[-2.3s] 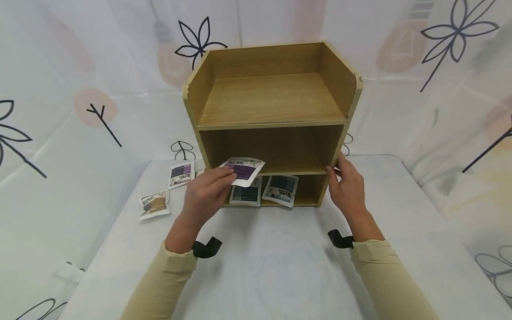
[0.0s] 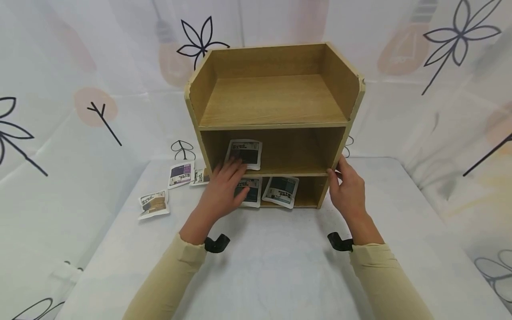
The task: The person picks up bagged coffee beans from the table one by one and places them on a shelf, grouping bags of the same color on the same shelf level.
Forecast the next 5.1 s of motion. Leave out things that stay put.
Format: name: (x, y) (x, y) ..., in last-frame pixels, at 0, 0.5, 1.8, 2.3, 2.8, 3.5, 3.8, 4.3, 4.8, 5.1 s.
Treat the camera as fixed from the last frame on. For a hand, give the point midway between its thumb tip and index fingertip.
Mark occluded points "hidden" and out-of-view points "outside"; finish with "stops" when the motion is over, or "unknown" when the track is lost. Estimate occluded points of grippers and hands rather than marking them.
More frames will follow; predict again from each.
left hand: (255, 178) (246, 187) (211, 193) (202, 185) (195, 185) (192, 182) (192, 180) (192, 178) stops

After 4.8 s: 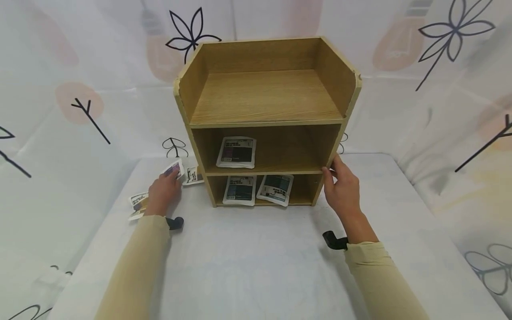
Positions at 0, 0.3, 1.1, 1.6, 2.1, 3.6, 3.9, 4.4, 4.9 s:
purple and white coffee bag: (172, 172) (173, 172) (173, 172) (175, 171) (176, 176) (193, 186) (201, 185) (215, 182) (227, 171)
left hand: (183, 175) (183, 175) (175, 172) (175, 170) (173, 176) (185, 188) (193, 187) (206, 184) (217, 174)

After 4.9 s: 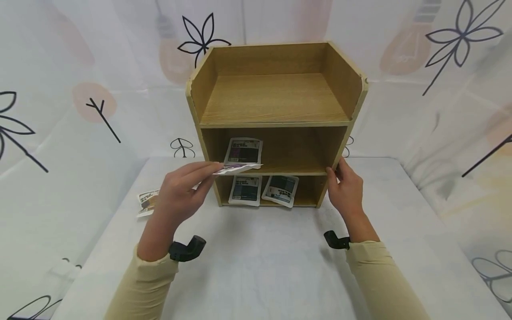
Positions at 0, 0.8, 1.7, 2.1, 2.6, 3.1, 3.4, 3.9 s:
purple and white coffee bag: (236, 169) (260, 161) (276, 164) (280, 168) (280, 162) (279, 157) stops
left hand: (225, 172) (252, 165) (274, 167) (282, 172) (285, 173) (286, 169) stops

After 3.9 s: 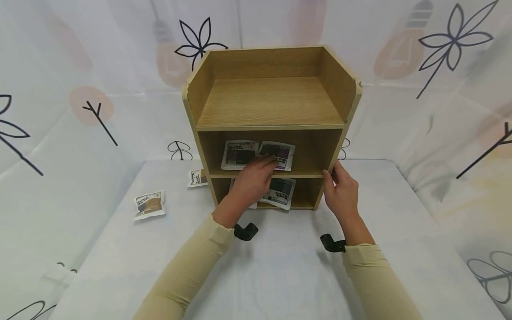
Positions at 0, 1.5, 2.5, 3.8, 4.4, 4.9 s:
left hand: (283, 168) (236, 188) (204, 187) (175, 190) (167, 196) (163, 203)

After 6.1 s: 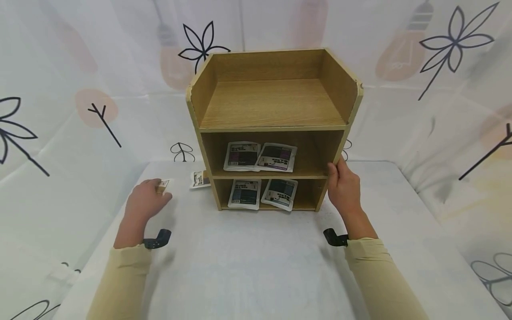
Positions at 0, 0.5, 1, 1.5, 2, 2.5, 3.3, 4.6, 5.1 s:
yellow and white coffee bag: (158, 188) (158, 179) (155, 168) (150, 156) (146, 144) (140, 131) (151, 102) (231, 83) (252, 89)
left hand: (169, 188) (168, 179) (165, 168) (161, 154) (157, 141) (152, 126) (163, 97) (242, 88) (258, 97)

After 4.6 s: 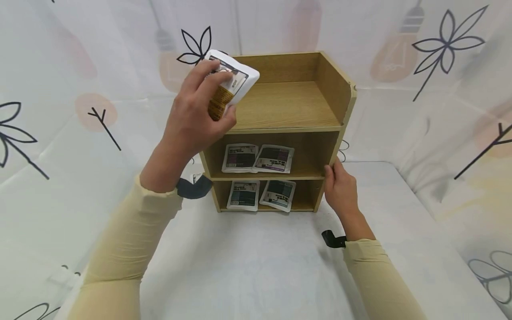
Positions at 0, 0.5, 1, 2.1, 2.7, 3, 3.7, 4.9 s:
yellow and white coffee bag: (226, 85) (247, 91) (254, 97) (249, 105) (247, 104) (246, 104) (238, 106) (238, 106)
left hand: (238, 90) (254, 99) (261, 102) (257, 107) (257, 104) (257, 97) (246, 84) (196, 91)

